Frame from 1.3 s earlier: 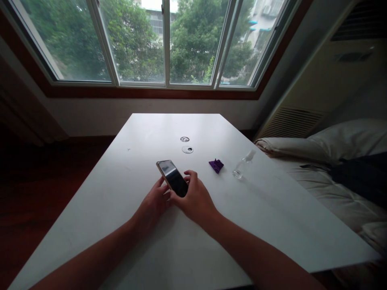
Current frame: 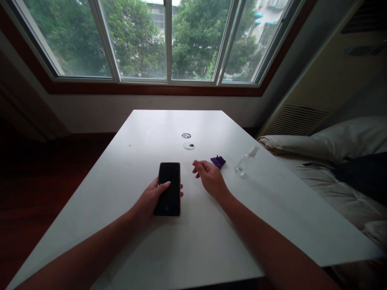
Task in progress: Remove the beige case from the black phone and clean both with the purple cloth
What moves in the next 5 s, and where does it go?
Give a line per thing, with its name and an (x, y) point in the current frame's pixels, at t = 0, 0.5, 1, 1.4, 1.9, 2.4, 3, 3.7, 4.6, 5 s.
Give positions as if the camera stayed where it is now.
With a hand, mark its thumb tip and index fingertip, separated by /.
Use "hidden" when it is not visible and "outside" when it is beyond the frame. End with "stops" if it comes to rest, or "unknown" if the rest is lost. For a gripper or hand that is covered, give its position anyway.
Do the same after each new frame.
black phone: (169, 189) (177, 197) (178, 186) (181, 200) (185, 202) (173, 204) (170, 204) (170, 202) (173, 190) (167, 198)
beige phone case: (169, 191) (179, 198) (179, 188) (182, 192) (187, 196) (175, 199) (173, 199) (173, 198) (176, 185) (168, 197)
left hand: (172, 181)/(174, 178) (179, 188)/(179, 182) (167, 183)/(164, 194) (165, 202)/(166, 197) (146, 200)/(156, 205) (136, 183)/(151, 195) (139, 176)/(150, 192) (141, 173)/(151, 190) (144, 167)/(157, 172) (141, 167)/(151, 176)
right hand: (196, 162)/(193, 168) (191, 166)/(194, 183) (196, 170)/(197, 182) (188, 198)/(194, 193) (199, 202)/(203, 192) (182, 213)/(172, 192) (183, 214)/(173, 193) (182, 209)/(172, 193) (180, 206)/(170, 186) (176, 213)/(162, 187)

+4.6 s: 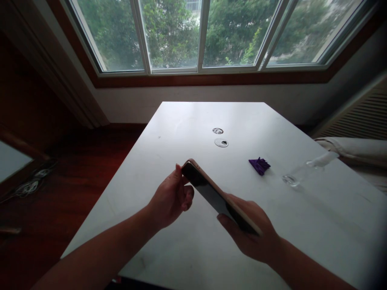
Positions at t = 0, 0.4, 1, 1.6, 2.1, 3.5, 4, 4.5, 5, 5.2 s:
black phone: (215, 198) (206, 205) (206, 209) (200, 214) (199, 210) (209, 216) (216, 230) stops
beige phone case: (219, 193) (208, 204) (205, 206) (199, 214) (199, 210) (211, 220) (217, 232) stops
left hand: (181, 165)/(194, 173) (178, 164)/(189, 176) (176, 162)/(191, 176) (173, 169)/(185, 190) (178, 165)/(189, 180) (216, 201)/(211, 179) (222, 213)/(219, 187) (221, 206)/(217, 191) (220, 202)/(219, 188) (218, 202)/(218, 186)
right hand: (222, 218)/(213, 193) (214, 223)/(200, 190) (224, 223)/(206, 190) (214, 227)/(199, 195) (216, 225)/(198, 192) (224, 229)/(216, 185) (224, 199)/(217, 180) (219, 197)/(214, 184) (218, 199)/(217, 183) (220, 204)/(217, 180)

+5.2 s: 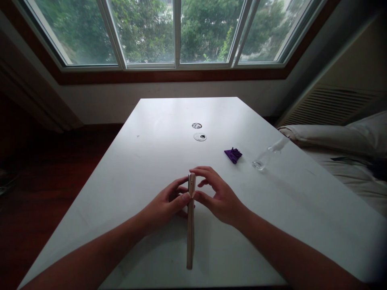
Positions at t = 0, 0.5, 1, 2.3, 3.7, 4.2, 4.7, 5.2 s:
black phone: (190, 219) (184, 217) (178, 208) (171, 199) (147, 178) (163, 184) (169, 172) (192, 169)
beige phone case: (191, 221) (186, 220) (179, 210) (175, 201) (178, 162) stops
left hand: (190, 193)/(193, 178) (190, 194)/(192, 178) (188, 190)/(192, 182) (181, 179)/(180, 171) (140, 157)/(149, 159) (158, 165)/(157, 164) (156, 162)/(158, 163) (176, 173)/(180, 183)
right hand: (192, 194)/(190, 173) (195, 192)/(196, 177) (194, 193)/(202, 185) (195, 192)/(200, 187) (196, 180)/(190, 172) (178, 238)/(172, 188) (196, 191)/(185, 183) (207, 169)/(203, 170)

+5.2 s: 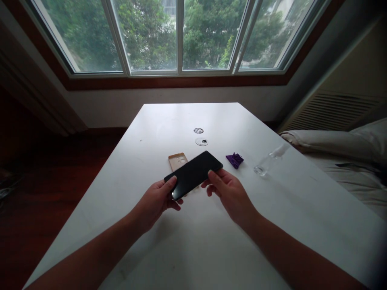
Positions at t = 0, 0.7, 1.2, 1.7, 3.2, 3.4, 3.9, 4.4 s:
black phone: (193, 174) (217, 163) (213, 166) (206, 171) (208, 175) (207, 176) stops
beige phone case: (179, 164) (186, 172) (179, 175) (177, 178) (180, 178) stops
left hand: (178, 178)/(182, 188) (185, 196)/(189, 192) (180, 195)/(176, 183) stops
right hand: (208, 174)/(204, 175) (221, 165)/(216, 161) (219, 163)/(213, 164) (210, 170)/(207, 166) (202, 194)/(211, 170) (201, 197)/(208, 173) (197, 193)/(208, 170) (196, 193)/(207, 170)

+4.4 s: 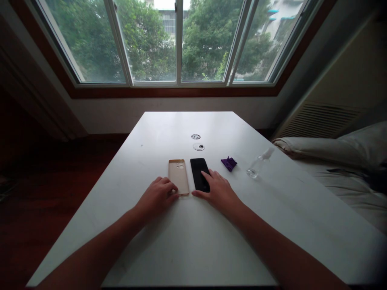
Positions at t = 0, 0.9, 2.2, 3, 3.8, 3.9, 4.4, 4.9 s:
purple cloth: (229, 164) (229, 164) (229, 164) (229, 164) (229, 164) (229, 164) (228, 163) (193, 184)
left hand: (177, 196)/(178, 192) (178, 194)/(179, 192) (178, 193)/(180, 191) (178, 185)/(176, 191) (177, 188)/(176, 189) (177, 188)/(177, 189) (178, 190)/(179, 188) (186, 197)/(180, 173)
right hand: (193, 192)/(203, 171) (193, 191)/(202, 171) (195, 184)/(206, 167) (243, 153)/(244, 149) (270, 151)/(279, 145) (264, 152)/(269, 146) (228, 167)/(232, 165) (204, 178)/(202, 175)

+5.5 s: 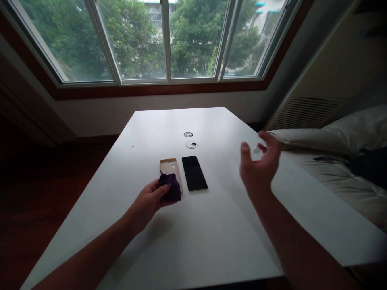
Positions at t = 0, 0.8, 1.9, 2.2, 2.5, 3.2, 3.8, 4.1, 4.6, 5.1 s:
purple cloth: (171, 187) (160, 183) (156, 181) (177, 212) (175, 211) (179, 216) (170, 198) (166, 192) (171, 192) (173, 195)
clear spray bottle: (254, 157) (225, 160) (195, 182) (196, 181) (196, 185) (195, 184) (196, 182) (195, 186) (197, 198) (194, 199)
left hand: (172, 184)/(174, 180) (159, 175)/(165, 173) (166, 181)/(160, 173) (184, 220)/(183, 209) (171, 212)/(181, 207) (174, 218)/(186, 211) (174, 198)/(174, 198) (165, 180)/(168, 179) (168, 186)/(175, 183) (171, 189)/(177, 186)
right hand: (245, 146)/(259, 134) (219, 153)/(224, 146) (188, 189)/(188, 177) (191, 184)/(190, 175) (188, 186)/(190, 177) (187, 184)/(189, 176) (189, 183)/(190, 174) (190, 185)/(190, 162) (187, 196)/(184, 175) (185, 203)/(176, 184)

